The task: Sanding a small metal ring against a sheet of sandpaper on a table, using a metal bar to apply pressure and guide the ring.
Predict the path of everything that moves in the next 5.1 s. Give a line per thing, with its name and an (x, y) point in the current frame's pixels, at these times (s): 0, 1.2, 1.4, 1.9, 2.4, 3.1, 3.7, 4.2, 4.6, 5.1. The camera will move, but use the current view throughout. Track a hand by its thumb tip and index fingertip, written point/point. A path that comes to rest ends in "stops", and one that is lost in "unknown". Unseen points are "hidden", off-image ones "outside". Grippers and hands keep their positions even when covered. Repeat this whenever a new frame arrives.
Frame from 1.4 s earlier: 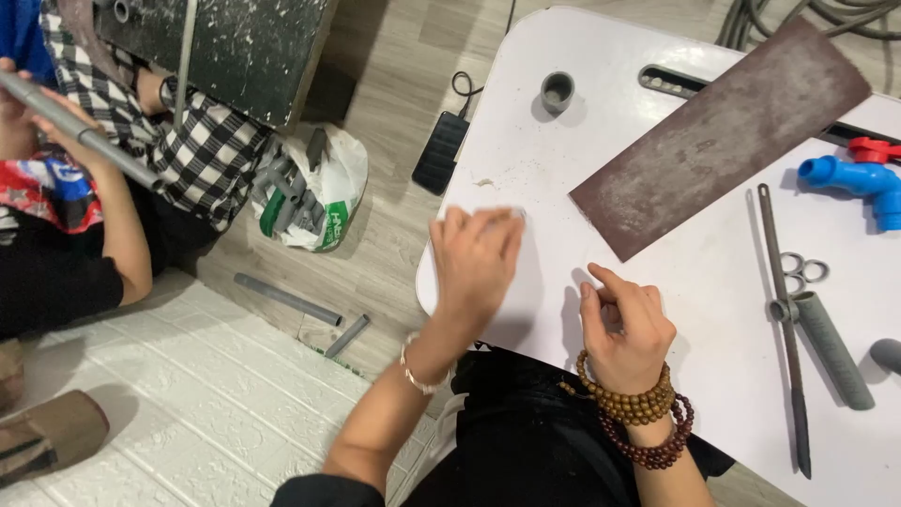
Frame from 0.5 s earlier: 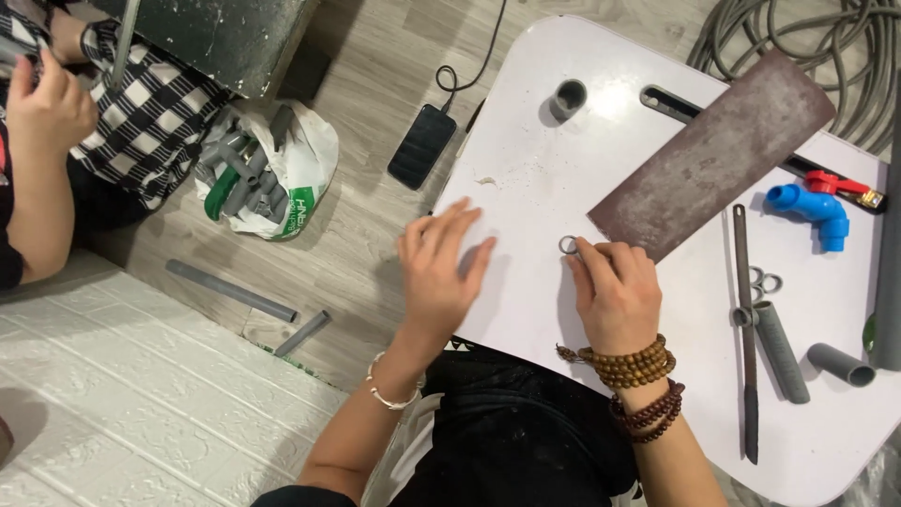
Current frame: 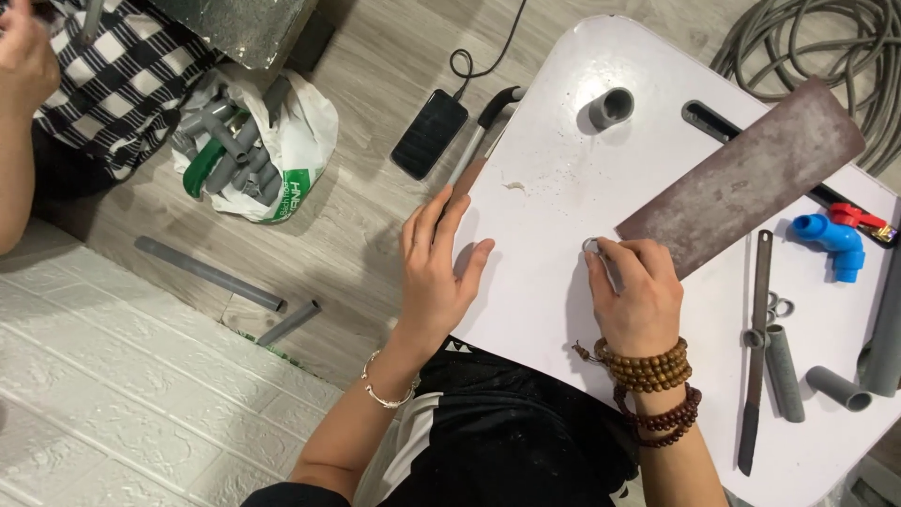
small thin gray ring: (591, 246) (557, 203) (567, 206) (559, 234) (595, 240) (629, 194) (607, 173) (579, 173) (622, 155) (664, 149)
right hand: (592, 250)/(602, 242) (557, 205)/(567, 201) (565, 208)/(578, 202) (558, 237)/(566, 231) (596, 243)/(605, 237) (627, 196)/(641, 194) (608, 184)/(616, 171) (578, 178)/(587, 171) (620, 165)/(629, 151) (658, 157)/(677, 146)

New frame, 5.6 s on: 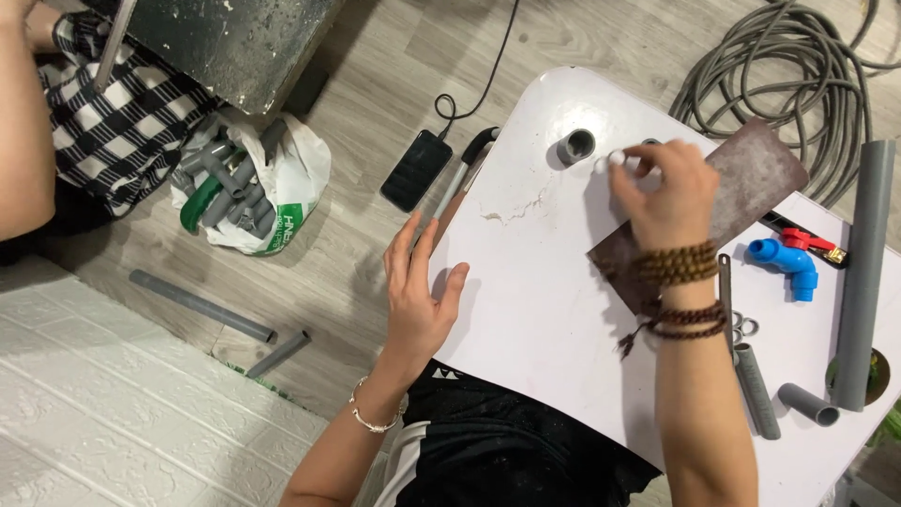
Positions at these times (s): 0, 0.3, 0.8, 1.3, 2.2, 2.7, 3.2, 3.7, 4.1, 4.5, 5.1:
small thin gray ring: (617, 158) (585, 163) (612, 160) (588, 214) (579, 219) (545, 199) (595, 255) (544, 209) (585, 273) (533, 219) (568, 215)
reddish-brown sandpaper sheet: (703, 218) (703, 218) (703, 218) (711, 216) (722, 229) stops
right hand: (614, 166)/(624, 159) (589, 166)/(595, 160) (612, 166)/(621, 159) (589, 216)/(597, 212) (579, 228)/(585, 217) (544, 205)/(550, 199) (594, 257)/(601, 252) (539, 216)/(551, 207) (580, 276)/(591, 272) (532, 224)/(542, 217) (567, 219)/(576, 213)

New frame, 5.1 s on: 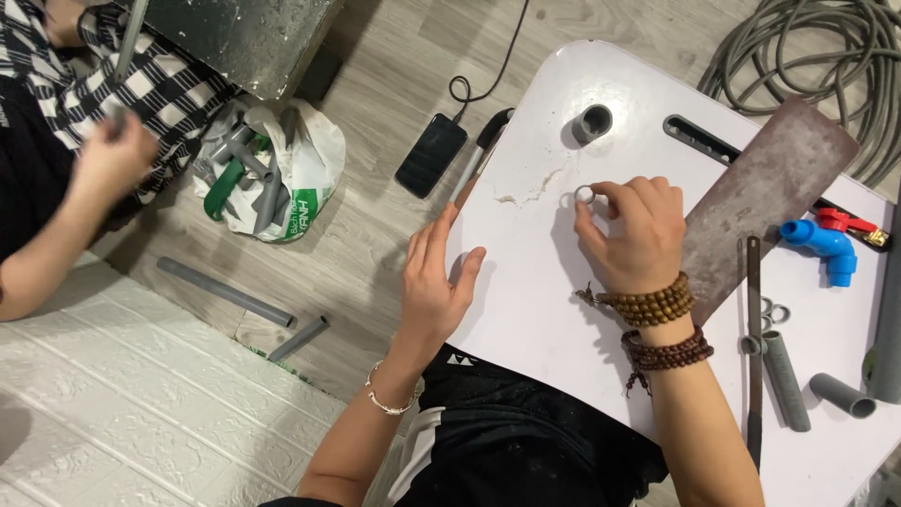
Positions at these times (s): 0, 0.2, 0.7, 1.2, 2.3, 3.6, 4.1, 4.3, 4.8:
small thin gray ring: (584, 194) (591, 198) (581, 202) (594, 195) (629, 190) (621, 210) (598, 195) (615, 224) (582, 200)
right hand: (583, 199)/(593, 192) (589, 204)/(600, 196) (572, 209)/(583, 200) (593, 201)/(601, 194) (631, 194)/(636, 184) (623, 218)/(627, 208) (595, 199)/(604, 186) (613, 233)/(618, 218) (580, 207)/(584, 193)

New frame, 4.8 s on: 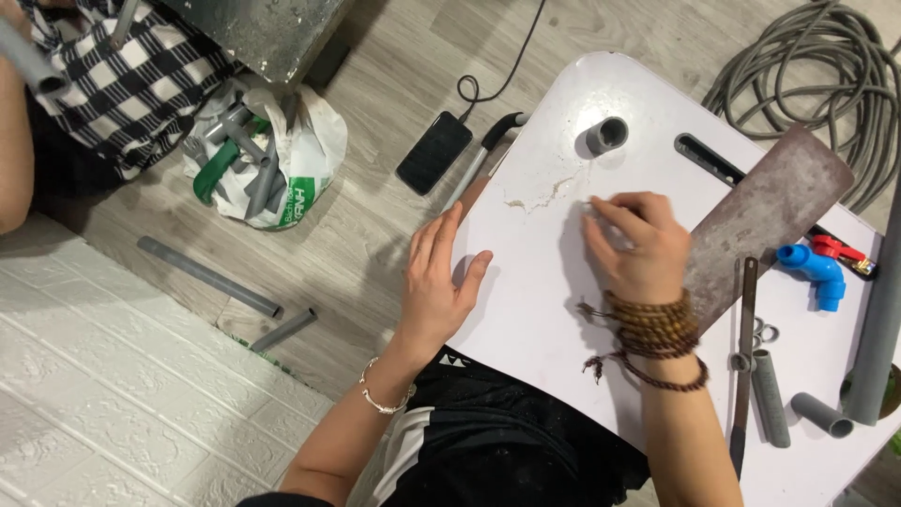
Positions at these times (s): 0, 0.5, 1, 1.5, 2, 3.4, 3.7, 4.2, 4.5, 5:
small thin gray ring: (590, 208) (568, 198) (604, 207) (580, 223) (551, 194) (547, 203) (580, 230) (555, 222) (582, 240) (544, 196)
right hand: (588, 216)/(593, 202) (567, 207)/(570, 193) (603, 208)/(610, 198) (582, 228)/(584, 218) (551, 196)/(556, 188) (547, 208)/(552, 199) (580, 234)/(587, 222) (551, 223)/(559, 213) (584, 242)/(590, 233) (543, 198)/(547, 193)

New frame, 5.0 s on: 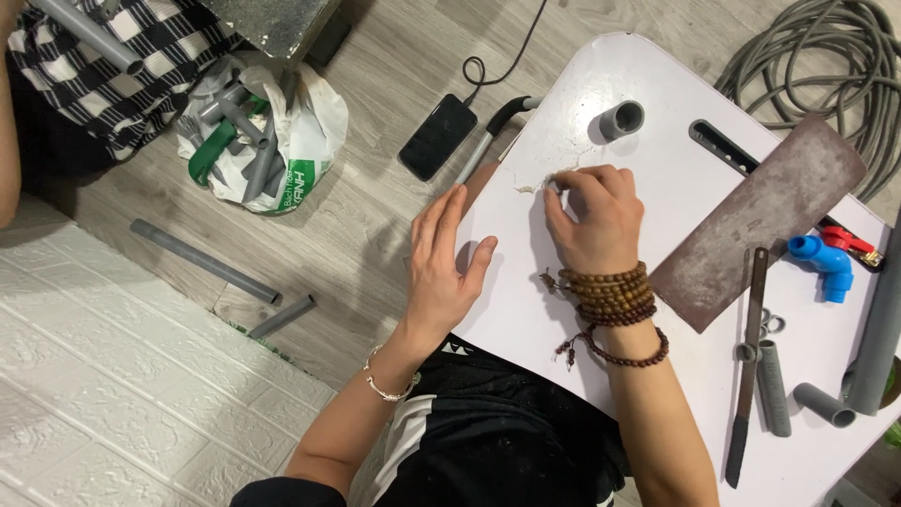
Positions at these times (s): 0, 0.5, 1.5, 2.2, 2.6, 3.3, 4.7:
small thin gray ring: (553, 184) (559, 229) (511, 169) (468, 230) (514, 164) (530, 189) (536, 170)
left hand: (494, 239)/(463, 188) (494, 240)/(463, 189) (463, 244)/(458, 187) (435, 240)/(439, 188) (439, 238)/(438, 189) (461, 238)/(451, 190) (540, 180)/(536, 168)
right hand: (553, 187)/(557, 181) (558, 233)/(563, 225) (509, 175)/(514, 165) (469, 234)/(469, 225) (510, 171)/(514, 162) (528, 194)/(534, 182) (585, 233)/(596, 205)

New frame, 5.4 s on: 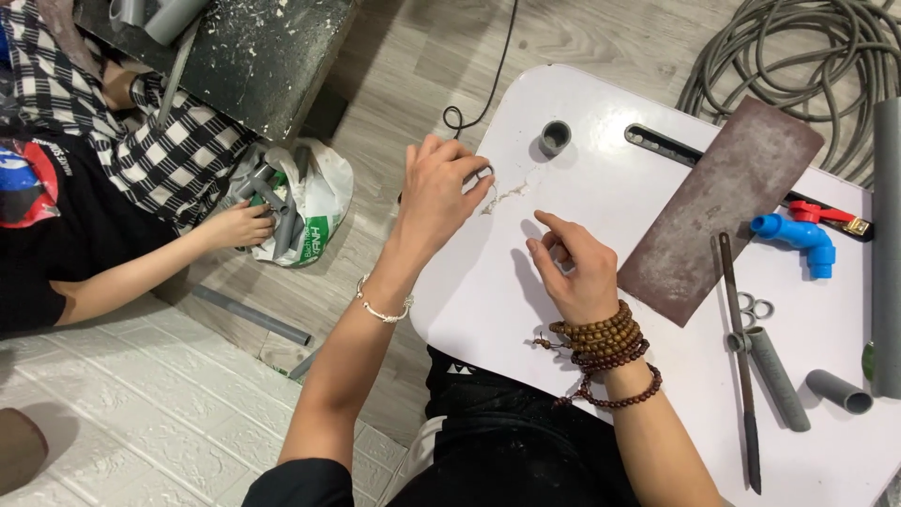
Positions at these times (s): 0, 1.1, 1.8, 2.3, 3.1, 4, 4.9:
small thin gray ring: (484, 172) (488, 211) (491, 207) (492, 181) (540, 231) (531, 225) (531, 225)
long flat metal saw blade: (741, 361) (741, 361) (741, 361) (741, 361) (725, 339) (626, 260) (504, 217)
short gray pipe stub: (738, 341) (738, 341) (738, 341) (738, 341) (723, 336) (623, 255) (499, 211)
left hand: (490, 179)/(487, 168) (497, 217)/(489, 205) (500, 209)/(493, 201) (496, 187)/(494, 175) (564, 245)/(564, 224) (562, 293)/(559, 268) (489, 227)/(483, 209)
right hand: (532, 241)/(539, 214) (531, 240)/(538, 216) (531, 240)/(538, 216) (533, 240)/(540, 216) (743, 414)/(756, 405) (645, 335)/(642, 321) (535, 294)/(524, 258)

